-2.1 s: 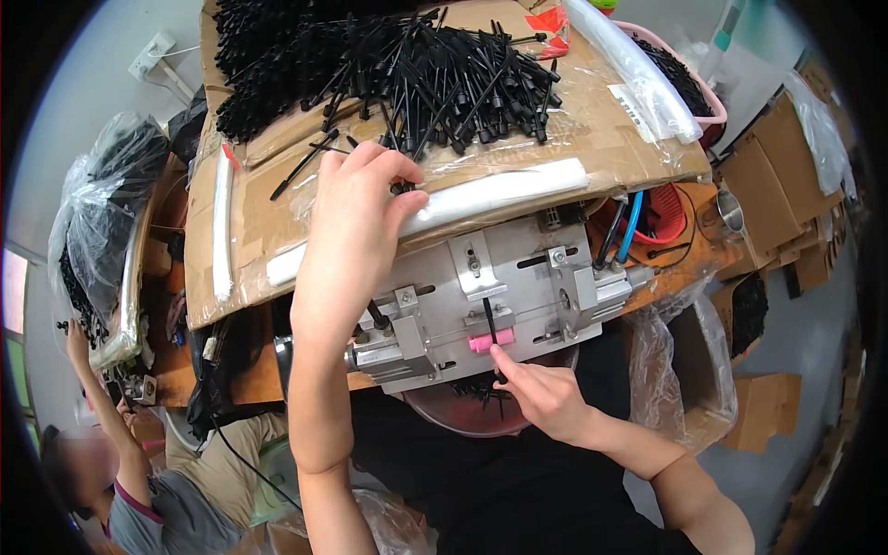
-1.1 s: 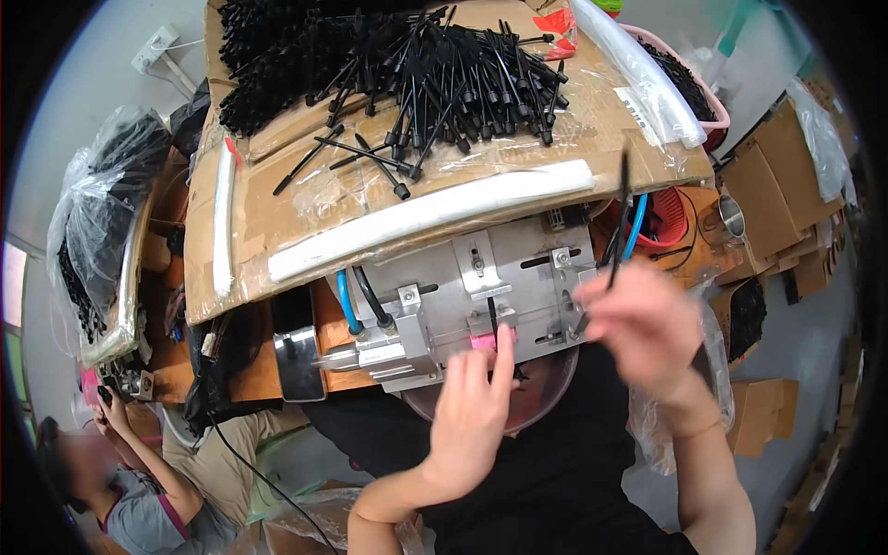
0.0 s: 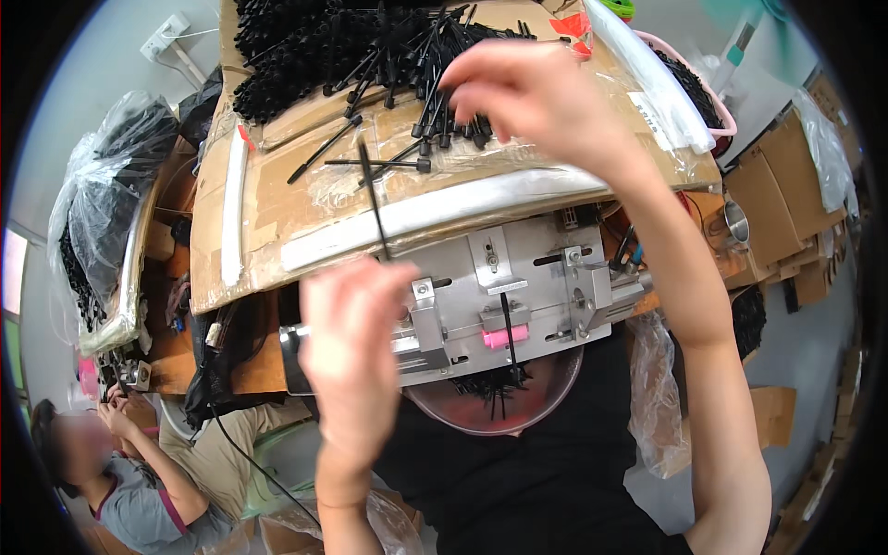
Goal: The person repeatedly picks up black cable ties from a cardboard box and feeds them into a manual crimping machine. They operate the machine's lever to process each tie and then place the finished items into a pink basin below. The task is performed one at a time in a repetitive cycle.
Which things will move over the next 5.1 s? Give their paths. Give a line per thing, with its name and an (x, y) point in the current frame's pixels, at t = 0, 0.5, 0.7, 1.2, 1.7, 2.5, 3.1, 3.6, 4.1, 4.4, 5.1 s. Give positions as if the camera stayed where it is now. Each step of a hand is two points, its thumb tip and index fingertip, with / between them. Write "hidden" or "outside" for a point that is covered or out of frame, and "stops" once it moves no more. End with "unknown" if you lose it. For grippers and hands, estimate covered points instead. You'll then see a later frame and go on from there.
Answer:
black cable tie: (375, 204) (504, 330) (498, 331) hidden hidden hidden hidden hidden hidden hidden hidden
black cable tie: (377, 164) (377, 164) (377, 164) (404, 186) (509, 329) hidden hidden hidden hidden hidden hidden
black cable tie: hidden hidden hidden hidden (526, 124) (503, 337) (513, 351) hidden hidden hidden hidden
black cable tie: hidden hidden hidden hidden hidden (424, 123) (433, 290) (508, 326) hidden hidden hidden
black cable tie: hidden hidden hidden hidden hidden hidden (533, 74) (673, 54) (503, 338) (513, 344) hidden
black cable tie: hidden hidden hidden hidden hidden hidden hidden hidden (465, 118) (466, 261) (503, 327)
left hand: (395, 302)/(396, 259) (501, 389)/(506, 331) (500, 390)/(501, 333) (426, 198)/(404, 186) (518, 381)/(513, 337) (413, 138)/(414, 122) (453, 361)/(449, 302) (517, 376)/(515, 328) (472, 164)/(474, 144) (458, 345)/(486, 297) (502, 389)/(511, 330)
right hand: (455, 98)/(447, 86) (733, 130)/(688, 86) (604, 310)/(629, 251) (505, 386)/(505, 343) (522, 133)/(517, 109) (508, 381)/(506, 340) (545, 75)/(530, 64) (678, 127)/(677, 100) (520, 383)/(508, 345) (548, 319)/(567, 266) (569, 135)/(563, 115)

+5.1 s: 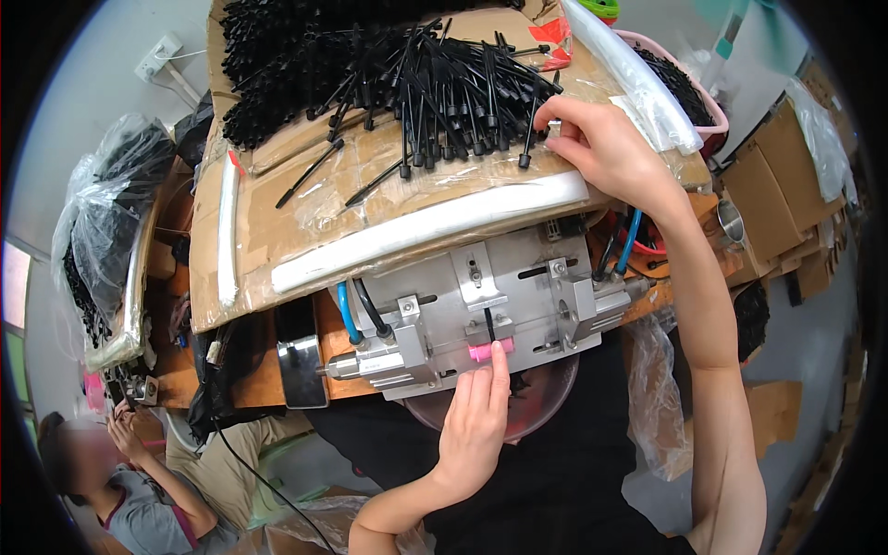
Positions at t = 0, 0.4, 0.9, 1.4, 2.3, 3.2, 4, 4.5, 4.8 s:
black cable tie: hidden (470, 129) (439, 298) (499, 339) hidden hidden hidden hidden hidden
black cable tie: hidden hidden hidden (680, 209) (494, 346) hidden hidden hidden hidden
black cable tie: hidden hidden (386, 147) (386, 147) (363, 179) (486, 344) hidden hidden hidden
black cable tie: hidden hidden hidden hidden hidden (570, 96) (492, 348) hidden hidden
black cable tie: hidden hidden hidden hidden (428, 144) (428, 144) (436, 149) (494, 343) (494, 340)
left hand: (494, 399)/(500, 341) (454, 162)/(456, 137) (449, 373)/(454, 320) (500, 394)/(500, 343) (367, 191)/(368, 165) (498, 396)/(490, 351) (438, 199)/(435, 186) (495, 406)/(500, 356) (493, 397)/(497, 344)
right hand: (552, 146)/(546, 126) (520, 168)/(503, 156) (618, 86)/(577, 74) (692, 282)/(679, 243) (498, 394)/(493, 349) (597, 130)/(573, 107) (503, 397)/(495, 353) (517, 152)/(507, 148) (518, 156)/(511, 153)

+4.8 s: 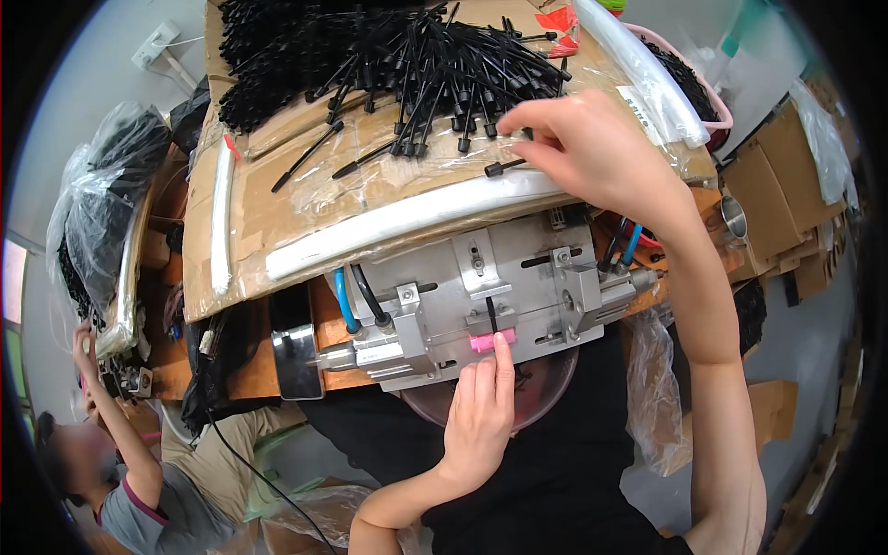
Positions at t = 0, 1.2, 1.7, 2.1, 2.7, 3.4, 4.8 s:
black cable tie: (494, 330) (497, 332) (499, 363) hidden hidden hidden hidden
black cable tie: (522, 162) (663, 169) (515, 339) (497, 336) hidden hidden hidden
black cable tie: hidden (424, 111) (424, 111) (401, 166) (412, 261) (501, 341) hidden
black cable tie: hidden (483, 156) (483, 156) (483, 156) (563, 130) (541, 329) hidden
black cable tie: (375, 153) (375, 153) (375, 153) (375, 153) (375, 153) (375, 153) (494, 334)
left hand: (493, 389)/(498, 335) (513, 380)/(501, 336) (407, 183)/(425, 138) (405, 183)/(407, 153) (420, 344)/(433, 319) (455, 295)/(464, 222) (491, 401)/(498, 346)
right hand: (523, 140)/(516, 138) (679, 255)/(681, 215) (518, 389)/(519, 345) (508, 382)/(499, 339) (557, 129)/(538, 106) (534, 381)/(536, 333) (663, 128)/(628, 102)

